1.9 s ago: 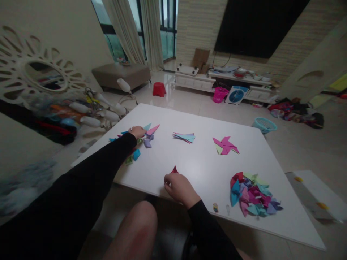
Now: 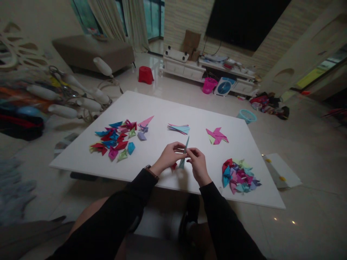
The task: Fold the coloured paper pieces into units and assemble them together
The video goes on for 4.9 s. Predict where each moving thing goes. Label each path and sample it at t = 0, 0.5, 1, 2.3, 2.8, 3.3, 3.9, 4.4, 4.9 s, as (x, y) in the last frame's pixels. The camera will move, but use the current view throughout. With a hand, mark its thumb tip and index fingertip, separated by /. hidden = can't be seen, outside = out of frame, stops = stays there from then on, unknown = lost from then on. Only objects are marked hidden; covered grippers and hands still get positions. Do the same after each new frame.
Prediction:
left hand: (189, 156)/(186, 149) (187, 149)/(185, 144) (190, 150)/(188, 143) (184, 145)/(183, 140) (190, 145)/(187, 145) (191, 145)/(191, 146) (193, 148)/(191, 146) stops
right hand: (187, 149)/(187, 151) (186, 146)/(187, 146) (189, 146)/(189, 147) (190, 147)/(190, 147) (189, 145)/(190, 146) (193, 145)/(195, 146) stops

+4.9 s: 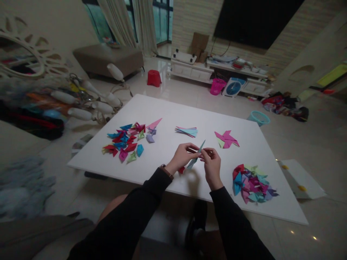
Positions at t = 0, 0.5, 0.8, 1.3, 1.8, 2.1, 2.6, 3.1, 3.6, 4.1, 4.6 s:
light blue paper plane: (195, 157) (195, 158) (194, 160) (191, 161) (194, 161) (192, 161) (191, 157) (191, 157) (189, 154) (190, 153) (195, 128)
left hand: (203, 155)/(199, 151) (200, 155)/(198, 151) (199, 156)/(199, 152) (198, 154)/(196, 151) (199, 155)/(197, 152) (196, 153)/(194, 151) (197, 151)/(195, 152) (196, 148)/(193, 149) (187, 141)/(185, 145) (181, 146)/(179, 148) (174, 146)/(173, 141)
right hand: (202, 149)/(203, 151) (201, 150)/(204, 150) (200, 151)/(202, 151) (201, 152)/(203, 153) (204, 153)/(206, 156) (204, 153)/(206, 156) (199, 151)/(202, 151) (195, 152)/(196, 152) (196, 158)/(196, 156) (191, 162)/(190, 157) (195, 130)/(194, 131)

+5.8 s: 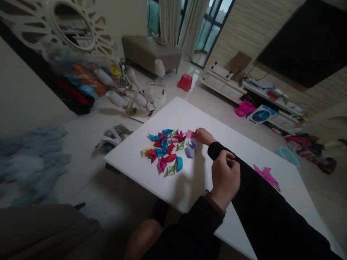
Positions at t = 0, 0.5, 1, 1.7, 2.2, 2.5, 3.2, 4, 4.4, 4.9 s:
pink paper plane: (192, 134) (240, 149) (276, 191) (285, 186) (294, 188) (290, 186) (286, 187) (259, 196) (260, 200) (262, 201)
left hand: (233, 162)/(236, 159) (241, 172)/(241, 169) (273, 210)/(263, 197) (295, 205)/(271, 191) (282, 204)/(263, 191) (274, 202)/(263, 195) (258, 188)/(258, 186) (268, 193)/(265, 196) (268, 197)/(263, 201) (279, 200)/(268, 202)
right hand: (198, 137)/(196, 136) (234, 156)/(236, 160) (276, 200)/(276, 201) (288, 196)/(283, 198) (284, 194)/(283, 197) (287, 194)/(285, 197) (289, 195)/(286, 198) (272, 196)/(269, 191) (275, 196)/(269, 196) (280, 198)/(276, 198)

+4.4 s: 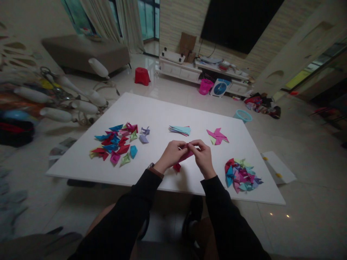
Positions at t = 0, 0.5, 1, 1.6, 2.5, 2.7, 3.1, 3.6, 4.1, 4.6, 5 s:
pink paper plane: (187, 152) (187, 152) (185, 152) (183, 151) (192, 149) (190, 147) (185, 145) (187, 128) (186, 129) stops
left hand: (189, 148)/(190, 152) (192, 146)/(190, 150) (188, 146)/(186, 151) (186, 146)/(185, 151) (177, 151)/(177, 155) (174, 149)/(175, 153) (179, 148)/(178, 155) (175, 149)/(177, 155) (176, 143)/(178, 150) (161, 129)/(167, 139) (154, 127)/(161, 134)
right hand: (190, 144)/(189, 146) (196, 144)/(195, 145) (188, 145)/(189, 146) (197, 143)/(196, 145) (201, 143)/(201, 145) (203, 141)/(204, 144) (183, 150)/(180, 148) (190, 130)/(189, 129) (179, 131)/(179, 132) (148, 128)/(145, 125) (97, 153)/(101, 149)

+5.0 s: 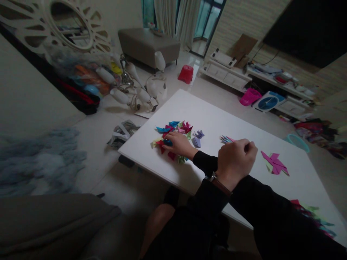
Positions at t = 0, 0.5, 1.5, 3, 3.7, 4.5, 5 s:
red folded paper unit: (161, 145) (161, 144) hidden (235, 185) (229, 184) (231, 185) (232, 186)
left hand: (254, 144)/(255, 153) (254, 143)/(254, 153) (266, 147)/(255, 161) (226, 183)/(223, 178) (222, 180)/(222, 177) (213, 163)/(204, 157) (206, 159)/(195, 154)
right hand: (163, 146)/(165, 142) (165, 141)/(167, 143) (256, 164)/(251, 163) (248, 192)/(243, 189) (239, 192)/(236, 191) (242, 192)/(239, 190) (244, 191)/(241, 191)

